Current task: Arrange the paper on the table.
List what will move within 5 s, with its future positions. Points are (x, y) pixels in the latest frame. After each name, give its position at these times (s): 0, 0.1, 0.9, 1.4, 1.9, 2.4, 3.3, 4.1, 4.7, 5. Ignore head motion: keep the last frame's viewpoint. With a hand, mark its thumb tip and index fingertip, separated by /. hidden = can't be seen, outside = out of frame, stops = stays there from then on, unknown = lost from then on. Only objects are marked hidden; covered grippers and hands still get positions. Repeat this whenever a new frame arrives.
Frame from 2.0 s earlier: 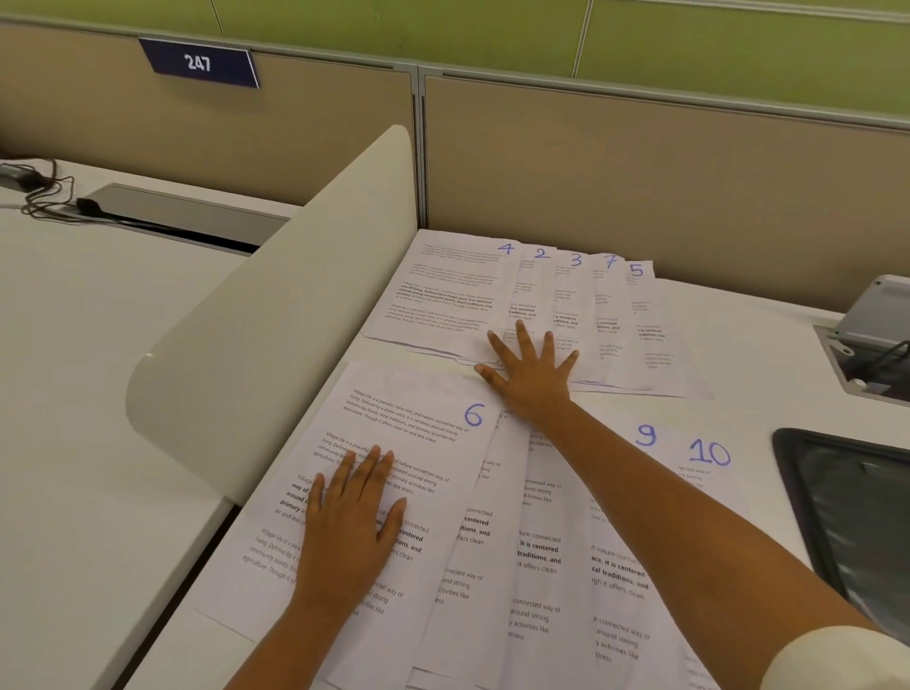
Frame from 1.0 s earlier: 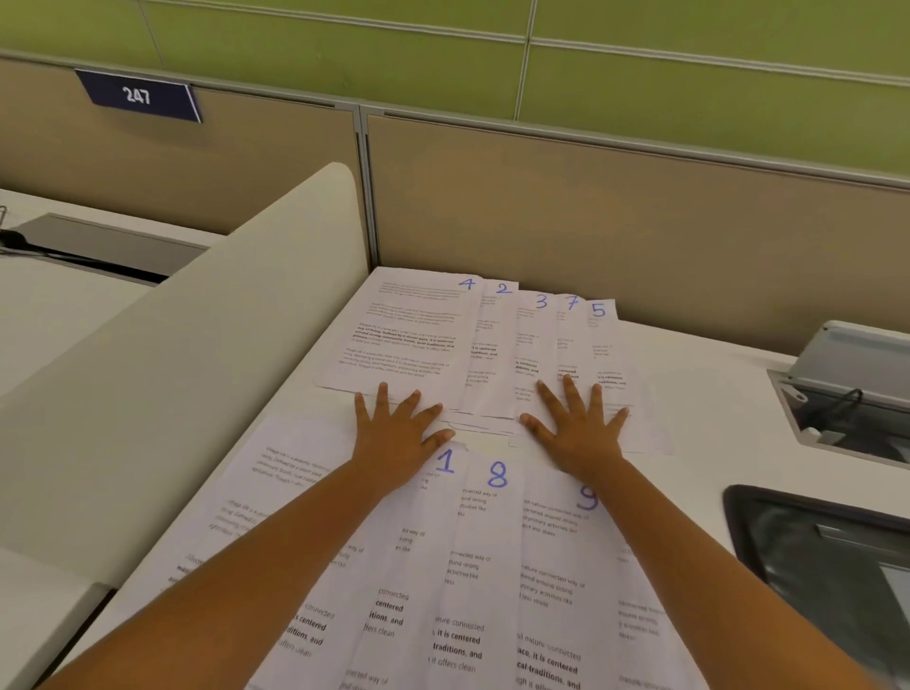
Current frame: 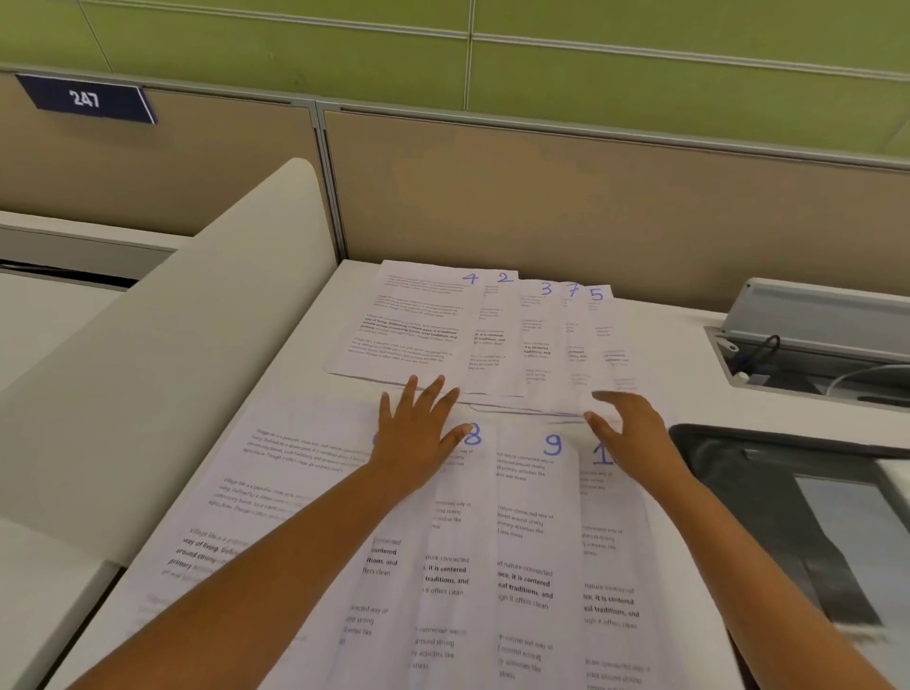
printed sheet numbered 1: (381, 569) (381, 569) (381, 569) (381, 569) (381, 569) (381, 569) (383, 497) (384, 308) (370, 325) (370, 325)
left hand: (467, 431)/(453, 382) (465, 446)/(453, 395) (378, 584)/(366, 558) (373, 597)/(361, 530) (374, 598)/(362, 532) (361, 594)/(353, 530) (311, 585)/(293, 515) (308, 538)/(308, 511) (291, 460)/(306, 424) (351, 429)/(350, 406)
right hand: (587, 416)/(598, 392) (597, 441)/(608, 416) (504, 616)/(504, 607) (412, 635)/(409, 656) (441, 581)/(465, 556) (437, 587)/(448, 558) (459, 575)/(442, 527) (440, 361)/(446, 340) (445, 336)/(458, 335) (464, 359)/(471, 377)

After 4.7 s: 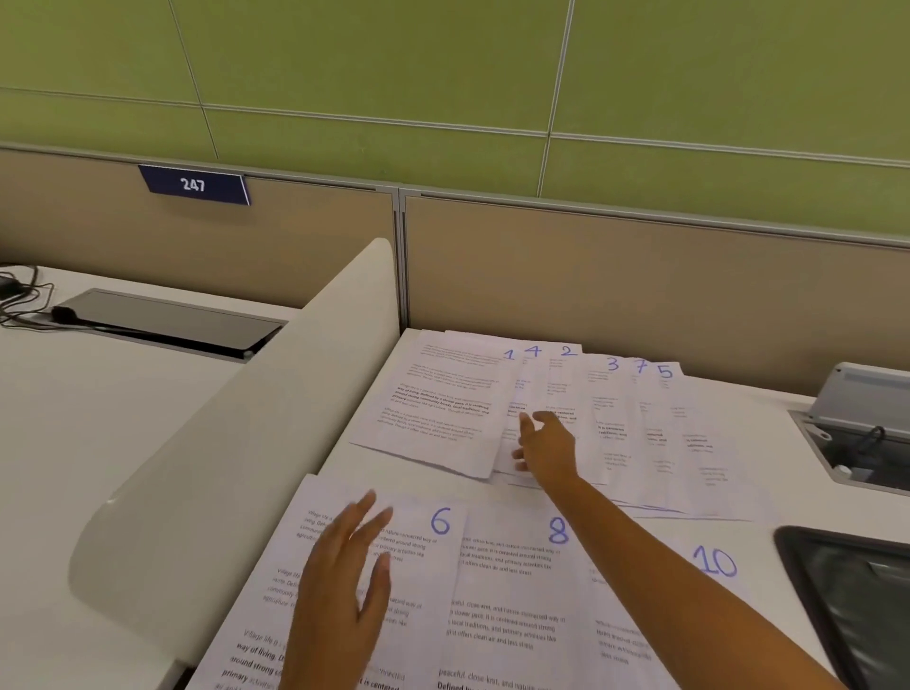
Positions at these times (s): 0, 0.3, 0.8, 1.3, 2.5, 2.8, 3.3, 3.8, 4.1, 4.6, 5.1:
printed sheet numbered 4: (528, 387) (528, 387) (526, 401) (566, 372) (796, 387) (761, 418) (741, 424) (773, 368) (750, 404) (708, 445) (690, 448)
left hand: (392, 558)/(401, 514) (424, 511)/(423, 485) (437, 471)/(421, 436) (454, 465)/(427, 429) (585, 491)/(590, 477) (583, 475)/(588, 467) (574, 519)/(579, 491) (597, 511)/(593, 479) (614, 492)/(605, 453) (595, 484)/(581, 463) (551, 504)/(560, 467)
right hand: (522, 415)/(533, 413) (541, 440)/(548, 458) (521, 437)/(530, 444) (620, 423)/(624, 408) (840, 476)/(851, 458) (806, 489)/(815, 471) (800, 483)/(802, 468) (820, 466)/(822, 445) (791, 486)/(796, 466) (756, 491)/(753, 486) (729, 500)/(727, 483)

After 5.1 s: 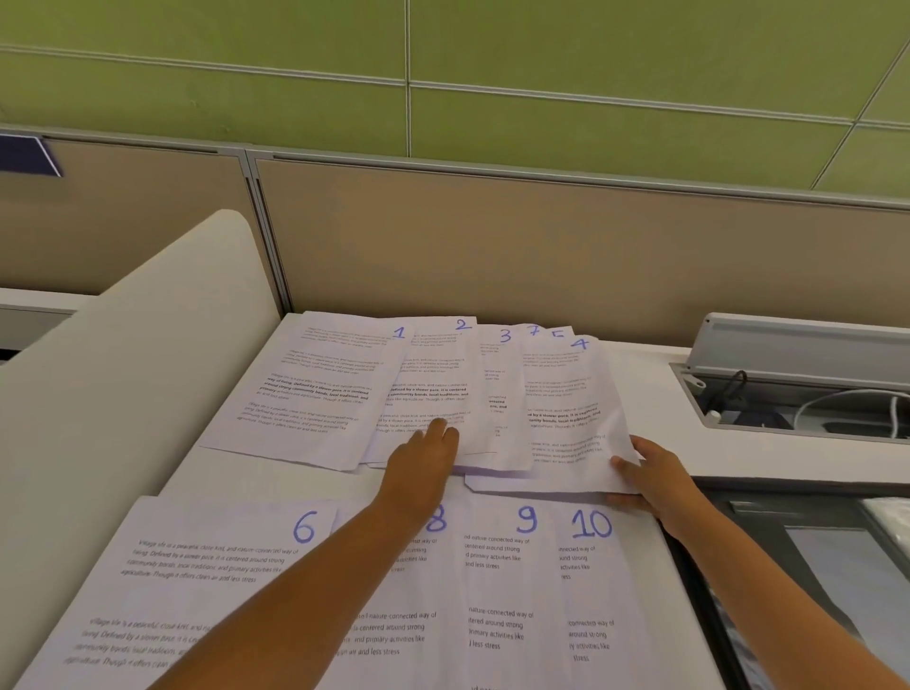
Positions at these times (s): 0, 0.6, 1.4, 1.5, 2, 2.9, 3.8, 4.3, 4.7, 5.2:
printed sheet numbered 4: (564, 413) (521, 390) stops
printed sheet numbered 7: (535, 334) (535, 334) (535, 334) (533, 369) (533, 362) (526, 335) outside outside outside outside
left hand: (436, 487)/(445, 447) (402, 456)/(430, 408) (440, 468)/(442, 423) (430, 459)/(442, 422) (429, 454)/(442, 421) (445, 433)/(448, 406) outside/(352, 657) outside outside outside
right hand: (608, 458)/(608, 442) (521, 431)/(525, 414) (546, 409)/(574, 415) (544, 400)/(567, 409) (531, 399)/(545, 392) (549, 341)/(558, 344) (697, 653)/(682, 642) outside outside outside

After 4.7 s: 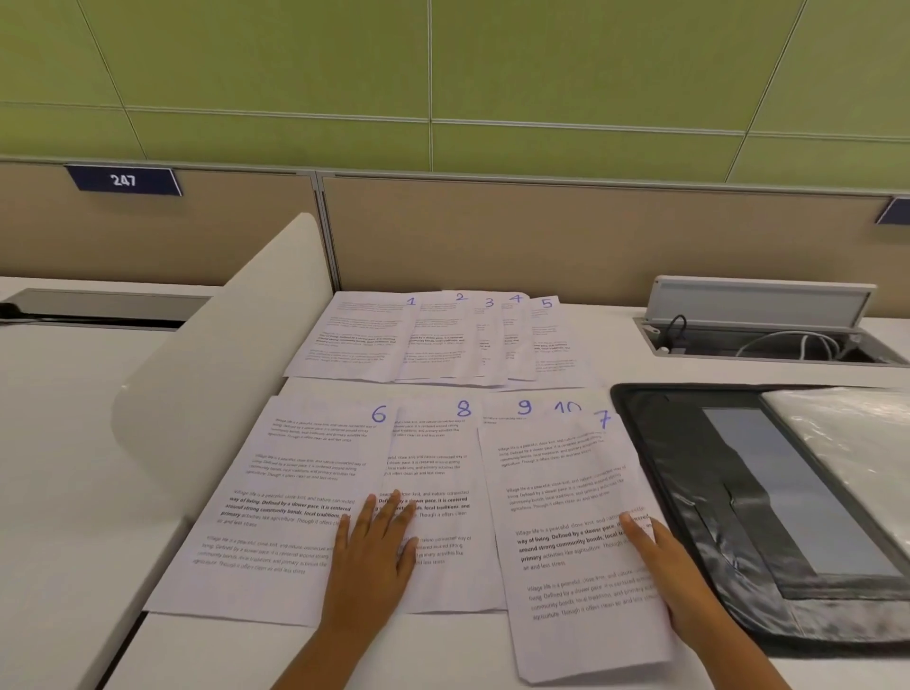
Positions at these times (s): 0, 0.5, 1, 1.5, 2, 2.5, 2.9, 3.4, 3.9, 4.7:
printed sheet numbered 7: (573, 541) (572, 504) (473, 508) (402, 498) (389, 500) (404, 509) stops
left hand: (406, 528)/(406, 510) (373, 620)/(357, 519) (342, 577)/(333, 533) (304, 555)/(308, 511) (319, 563)/(318, 524) (352, 596)/(332, 536) (334, 577)/(323, 532) (353, 599)/(340, 537) (323, 615)/(344, 534) (337, 585)/(334, 530)
right hand: (619, 516)/(611, 517) (617, 494)/(608, 490) (512, 488)/(514, 479) (432, 491)/(454, 480) (395, 552)/(419, 491) (411, 566)/(434, 539) (416, 565)/(437, 535) (413, 571)/(431, 532) (414, 571)/(425, 544) (433, 560)/(430, 515)

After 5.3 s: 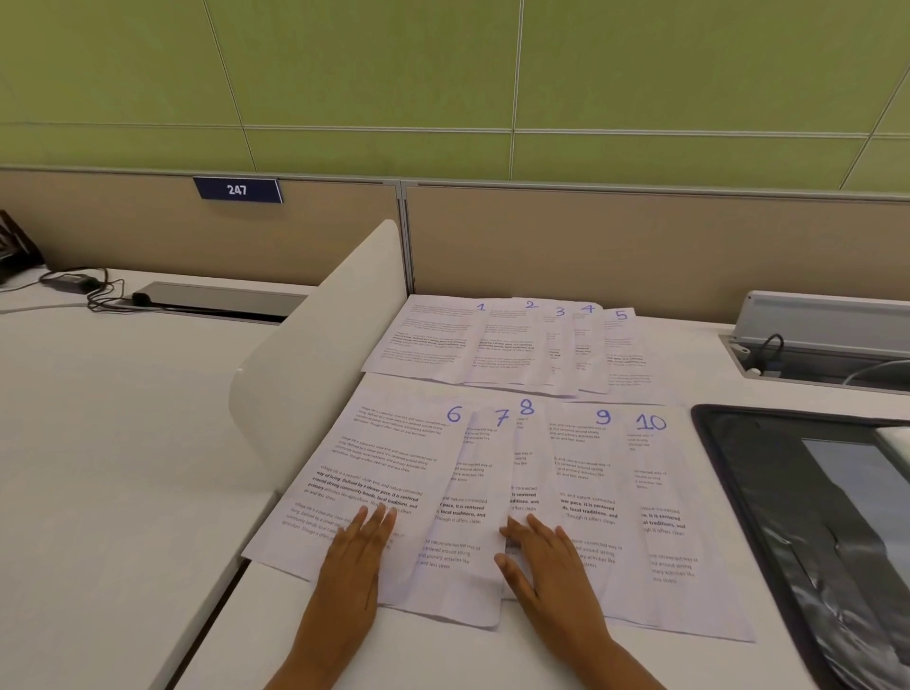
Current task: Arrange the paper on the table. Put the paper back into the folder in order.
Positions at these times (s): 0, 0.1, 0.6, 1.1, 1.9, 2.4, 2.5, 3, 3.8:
printed sheet numbered 1: (427, 339) (427, 339) (427, 339) (427, 339) (427, 339) (427, 339) (427, 339) (425, 339) (566, 380)
left hand: (379, 547)/(390, 504) (383, 548)/(389, 507) (398, 555)/(393, 515) (392, 501)/(383, 472) (389, 465)/(380, 448) stops
right hand: (504, 557)/(497, 518) (503, 558)/(496, 519) (501, 562)/(489, 532) (498, 532)/(500, 510) (465, 404)/(459, 376) (472, 381)/(469, 369) (475, 369)/(476, 361) (461, 369)/(464, 373) (669, 364)/(666, 355)

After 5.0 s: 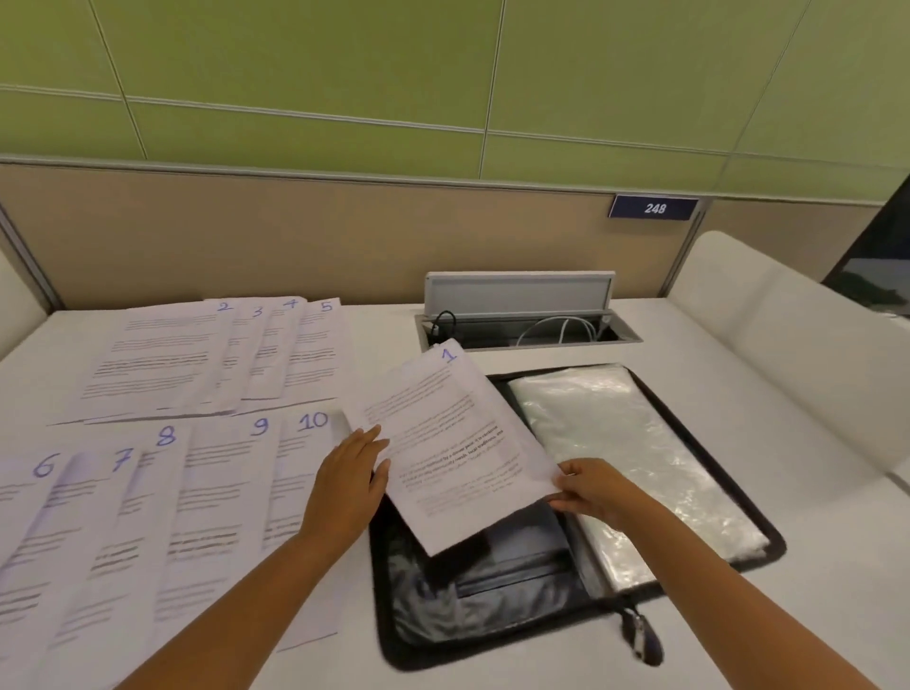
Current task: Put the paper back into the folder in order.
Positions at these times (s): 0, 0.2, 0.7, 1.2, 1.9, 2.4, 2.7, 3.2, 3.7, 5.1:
printed sheet numbered 1: (448, 444) (505, 453) (546, 460) (527, 457) (600, 356) (605, 277) (589, 283) (590, 279) (584, 268) (600, 251)
left hand: (393, 461)/(388, 444) (444, 461)/(438, 437) (488, 482)/(458, 456) (477, 492)/(458, 476) (545, 448)/(531, 420) (548, 394)/(537, 378) (541, 382)/(539, 382) (540, 374)/(548, 377) (561, 382)/(567, 382) (594, 363)/(590, 368)
right hand: (562, 486)/(552, 486) (618, 483)/(609, 483) (618, 464)/(621, 478) (565, 435)/(563, 427) (638, 374)/(629, 360) (620, 325)/(621, 310) (603, 329)/(609, 314) (602, 322)/(609, 309) (602, 314)/(601, 300) (625, 301)/(626, 287)

